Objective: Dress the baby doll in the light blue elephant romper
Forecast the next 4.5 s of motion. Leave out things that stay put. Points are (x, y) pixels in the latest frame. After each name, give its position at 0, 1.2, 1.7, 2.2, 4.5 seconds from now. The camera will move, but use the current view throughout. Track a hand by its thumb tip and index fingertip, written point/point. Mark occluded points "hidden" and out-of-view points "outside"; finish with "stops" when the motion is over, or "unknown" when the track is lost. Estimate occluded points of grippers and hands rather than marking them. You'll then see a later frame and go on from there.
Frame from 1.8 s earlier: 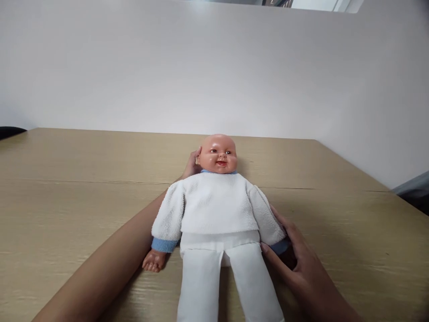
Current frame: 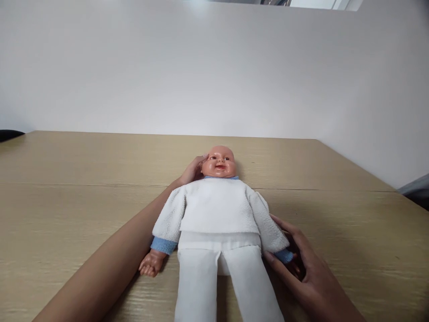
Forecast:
baby doll in white clothes: (219, 226) (220, 226) (220, 226) (219, 227) outside

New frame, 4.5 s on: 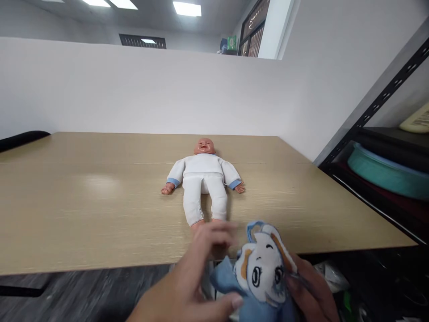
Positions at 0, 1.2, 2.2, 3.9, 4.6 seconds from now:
light blue elephant romper: (256, 284) (206, 157) (209, 161) (215, 157) (207, 172)
left hand: (235, 307)/(237, 250) (206, 149)/(204, 143) (206, 143)/(213, 137) (197, 154)/(195, 158) (193, 172)/(202, 180)
right hand: (277, 273)/(265, 253) (227, 155)/(233, 139) (233, 182)/(218, 170) (242, 172)/(215, 170) (210, 190)/(199, 175)

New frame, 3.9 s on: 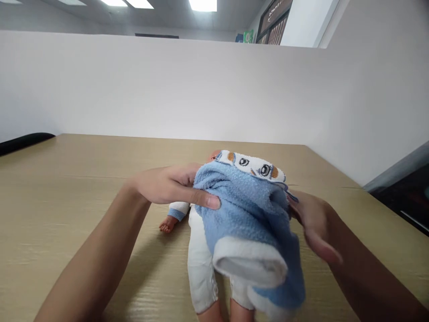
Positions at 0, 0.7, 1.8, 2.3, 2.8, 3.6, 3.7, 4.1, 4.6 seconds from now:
light blue elephant romper: (249, 215) (240, 263) (220, 263) (223, 285) (217, 297) (213, 253) (212, 250) (216, 256) (220, 254)
left hand: (218, 208)/(214, 215) (216, 296)/(227, 269) (205, 250)/(208, 245) (200, 279)/(202, 269) (194, 296)/(197, 288) (186, 249)/(190, 247) (186, 245)/(190, 240) (186, 245)/(183, 215) (232, 243)/(224, 228)
right hand: (321, 277)/(244, 228) outside/(220, 251) (223, 252)/(224, 248) (222, 271)/(236, 276) (221, 288)/(219, 278) (215, 259)/(207, 246) (214, 262)/(207, 235) (234, 242)/(237, 232) (243, 246)/(234, 233)

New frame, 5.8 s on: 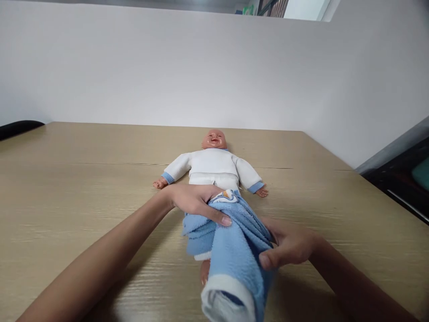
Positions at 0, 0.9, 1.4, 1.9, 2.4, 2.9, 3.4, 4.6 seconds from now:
light blue elephant romper: (228, 237) (226, 226) (225, 216) (234, 248) (233, 251) (233, 244) (224, 230) (212, 214)
left hand: (229, 228)/(234, 229) (202, 251)/(225, 233) (221, 233)/(239, 216) (231, 246)/(235, 228) (231, 255)/(234, 228) (230, 257)/(235, 223) (223, 241)/(223, 227) (191, 184)/(186, 190)
right hand: (260, 261)/(233, 247) (259, 234)/(243, 237) (247, 208)/(238, 201) (246, 263)/(245, 252) (254, 268)/(250, 251) unknown

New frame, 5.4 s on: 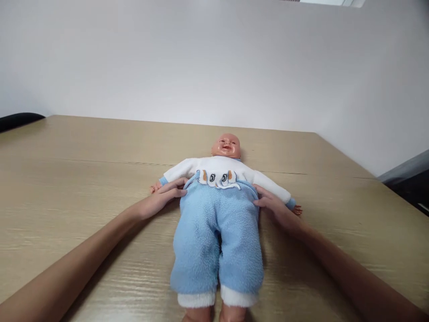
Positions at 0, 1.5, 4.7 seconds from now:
left hand: (190, 190)/(193, 192) (196, 183)/(201, 181) (195, 181)/(197, 184)
right hand: (250, 199)/(241, 193) (253, 182)/(245, 183) (249, 192)/(251, 198)

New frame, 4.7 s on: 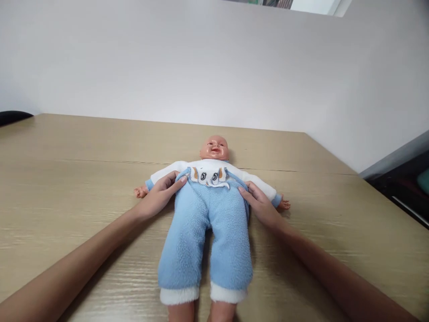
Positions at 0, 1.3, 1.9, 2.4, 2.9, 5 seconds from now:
left hand: (188, 178)/(191, 181) (183, 175)/(185, 177) (184, 180)/(185, 180) (181, 185)/(183, 181) (167, 173)/(170, 173) (202, 161)/(201, 163)
right hand: (240, 187)/(242, 194) (243, 167)/(243, 176) (184, 175)/(174, 174) (184, 159)/(175, 154) (184, 165)/(175, 160) unknown

